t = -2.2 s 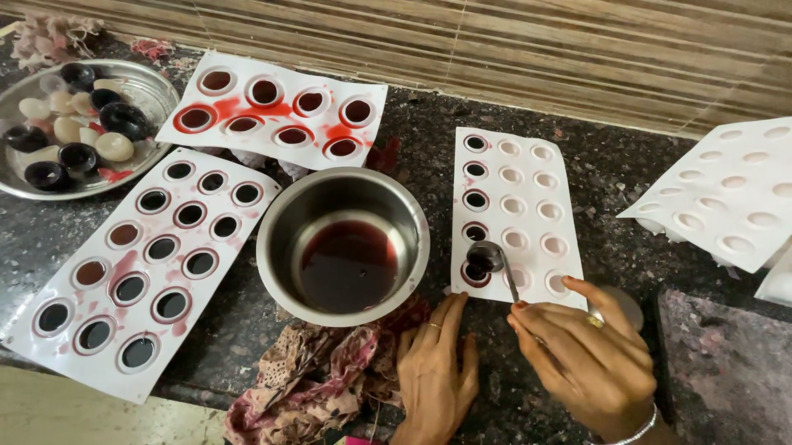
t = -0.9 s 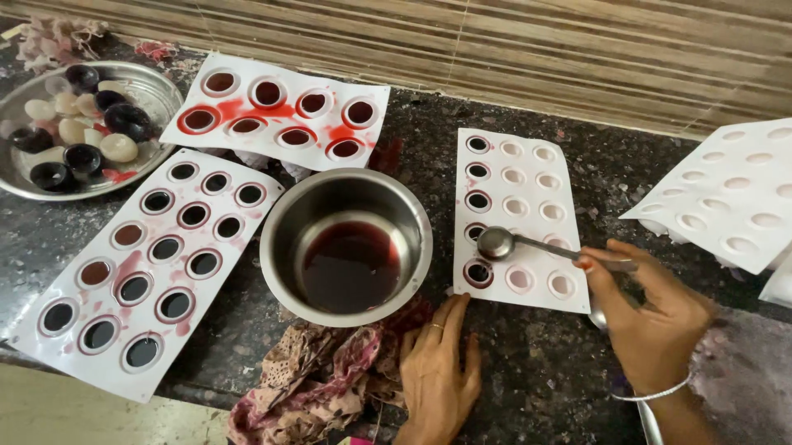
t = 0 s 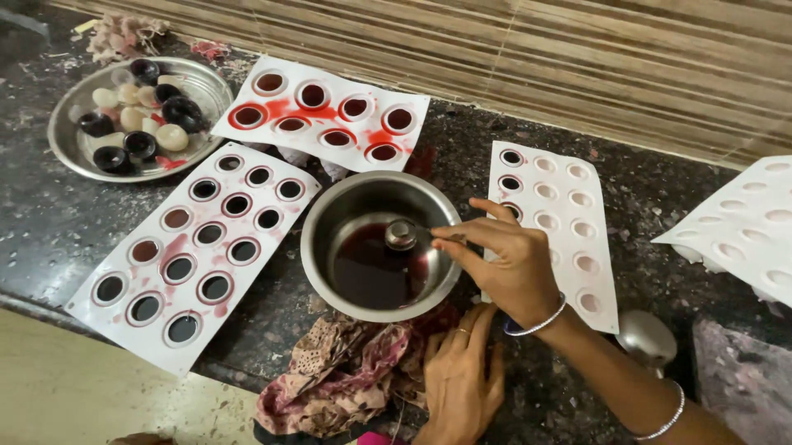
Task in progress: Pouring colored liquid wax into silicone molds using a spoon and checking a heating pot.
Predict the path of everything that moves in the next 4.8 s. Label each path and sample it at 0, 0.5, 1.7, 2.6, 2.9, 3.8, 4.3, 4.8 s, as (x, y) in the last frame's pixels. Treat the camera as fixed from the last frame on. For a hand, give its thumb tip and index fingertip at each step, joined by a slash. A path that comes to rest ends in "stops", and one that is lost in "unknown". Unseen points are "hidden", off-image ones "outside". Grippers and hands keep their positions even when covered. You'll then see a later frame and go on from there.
small long-handled steel spoon: (433, 235) (436, 265) (583, 245) (566, 284) (572, 273) (581, 233) (574, 234) (613, 186)
right hand: (442, 242)/(442, 231) (449, 259)/(447, 249) (647, 229)/(646, 224) (591, 302)/(599, 301) (612, 282)/(620, 280) (623, 245)/(633, 238) (608, 252)/(617, 248) (672, 193)/(671, 189)

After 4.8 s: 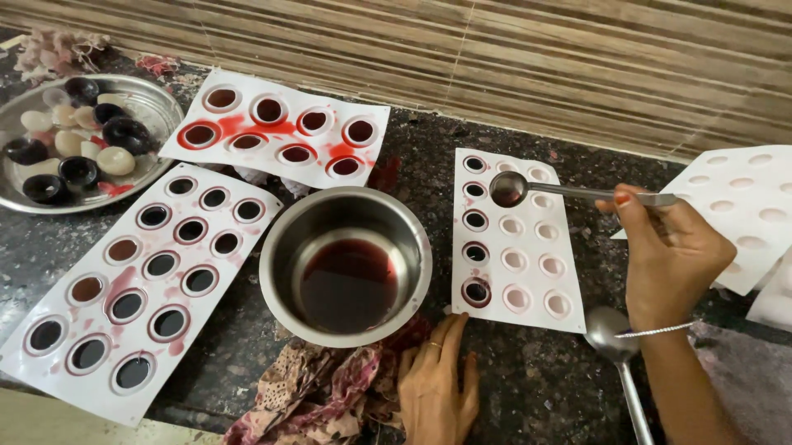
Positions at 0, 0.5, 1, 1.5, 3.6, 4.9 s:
small long-handled steel spoon: (569, 190) (527, 210) (551, 173) (530, 168) (568, 193) (576, 213)
stained pink patterned rag: (318, 397) (318, 397) (318, 397) (318, 397) (338, 409) (319, 415)
left hand: (468, 361)/(459, 312) (467, 362)/(458, 313) (469, 361)/(459, 312) (468, 360)/(457, 311) (315, 392)/(289, 385) (256, 350)/(235, 348)
right hand: (624, 195)/(622, 192) (552, 224)/(558, 217) (600, 180)/(600, 173) (560, 185)/(564, 176) (646, 212)/(640, 215) (641, 223)/(634, 221)

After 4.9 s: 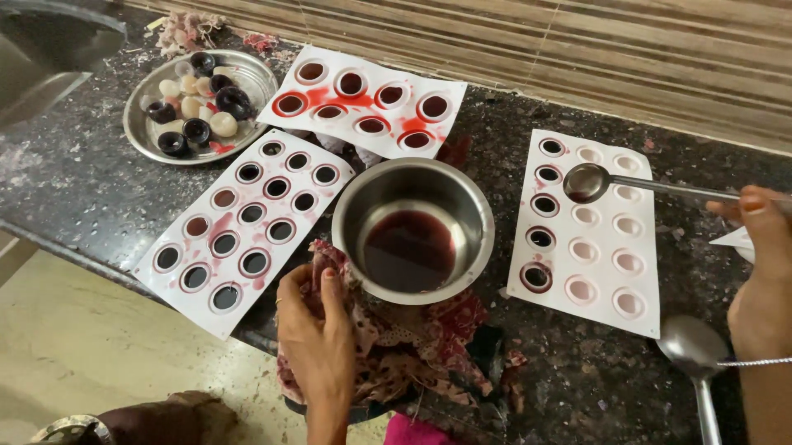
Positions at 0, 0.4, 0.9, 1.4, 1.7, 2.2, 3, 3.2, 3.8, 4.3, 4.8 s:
small long-handled steel spoon: (668, 189) (658, 196) (652, 199) (653, 197) (545, 229) (501, 246) (528, 231) (554, 226) (685, 232) (696, 250) (685, 259)
steel wax pot: (412, 230) (412, 230) (410, 237) (422, 238) (437, 239) (446, 240) (448, 241) (449, 240) (446, 242) stops
stained pink patterned rag: (371, 340) (377, 344) (374, 341) (388, 338) (335, 340) (341, 341) (343, 339) (343, 342) stops
left hand: (326, 273)/(311, 271) (359, 261)/(320, 255) (365, 258)/(334, 267) (377, 258)/(349, 249) (396, 261)/(371, 248) (417, 266)/(392, 249) (420, 264)/(401, 252) (420, 267)/(400, 253) (417, 272)/(392, 257) (417, 273)/(392, 263) (415, 275)/(392, 267)
right hand: (752, 205)/(744, 203) (738, 204)/(729, 203) (729, 206)/(715, 207) (739, 213)/(728, 213) (605, 237)/(607, 226) (526, 256)/(529, 242) (573, 214)/(570, 214) (610, 204)/(609, 199) (758, 207)/(755, 210) (770, 232)/(773, 225) (746, 250)/(756, 241)

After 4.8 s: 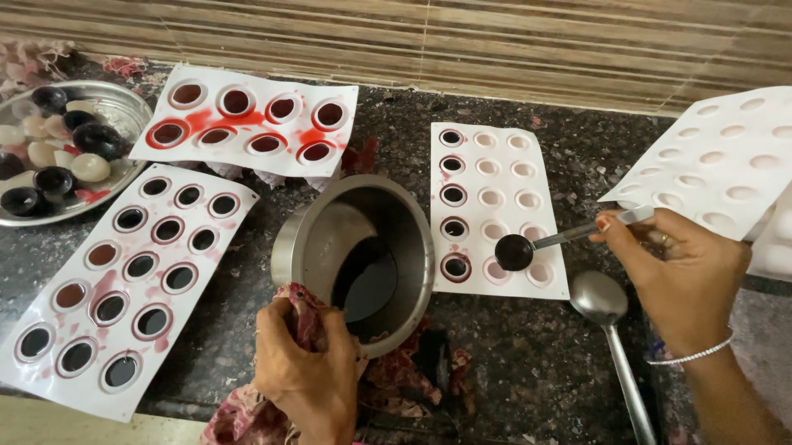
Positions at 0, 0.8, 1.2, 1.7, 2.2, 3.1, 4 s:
small long-handled steel spoon: (566, 236) (547, 252) (538, 265) (518, 286) (525, 286) (399, 263) (452, 243)
right hand: (608, 220)/(614, 211) (572, 259)/(579, 245) (555, 286)/(564, 277) (515, 359)/(519, 341) (532, 338)/(539, 324) (419, 277)/(418, 259) (494, 218)/(491, 207)

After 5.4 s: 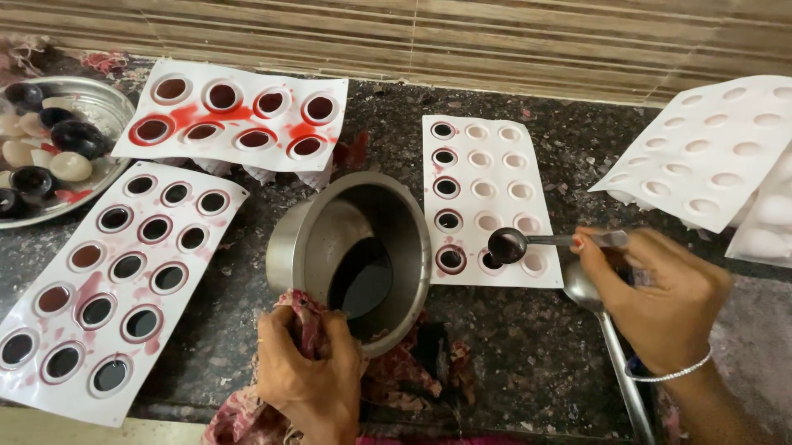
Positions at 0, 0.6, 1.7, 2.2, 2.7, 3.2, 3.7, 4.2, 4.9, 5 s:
small long-handled steel spoon: (551, 240) (532, 258) (532, 253) (420, 250) (392, 264) (418, 251) (518, 218) (569, 226) (553, 237) (551, 238)
stained pink patterned rag: (260, 408) (261, 405) (260, 410) (248, 413) (245, 411) (244, 412) (249, 412) stops
right hand: (591, 237)/(598, 237) (548, 280)/(560, 273) (546, 277)/(554, 272) (456, 251)/(455, 239) (414, 278)/(411, 261) (455, 232)/(453, 222) (571, 189)/(568, 183) (620, 201)/(619, 201) (593, 228)/(600, 221) (590, 229)/(598, 224)

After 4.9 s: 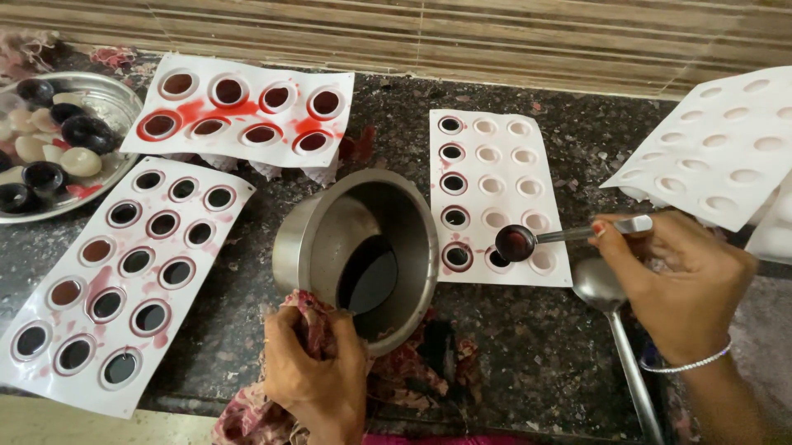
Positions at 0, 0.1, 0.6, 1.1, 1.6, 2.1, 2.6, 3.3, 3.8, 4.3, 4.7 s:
small long-handled steel spoon: (567, 235) (564, 236) (557, 243) (551, 246) (547, 251) (578, 238) (572, 239) (562, 249) (563, 257) (571, 248) (473, 238)
right hand: (609, 226)/(616, 219) (605, 227)/(614, 223) (593, 246)/(602, 231) (582, 249)/(591, 236) (574, 263)/(583, 249) (622, 235)/(629, 228) (616, 252)/(628, 242) (608, 286)/(622, 272) (609, 330)/(619, 306) (623, 287)/(635, 278) (521, 232)/(524, 221)

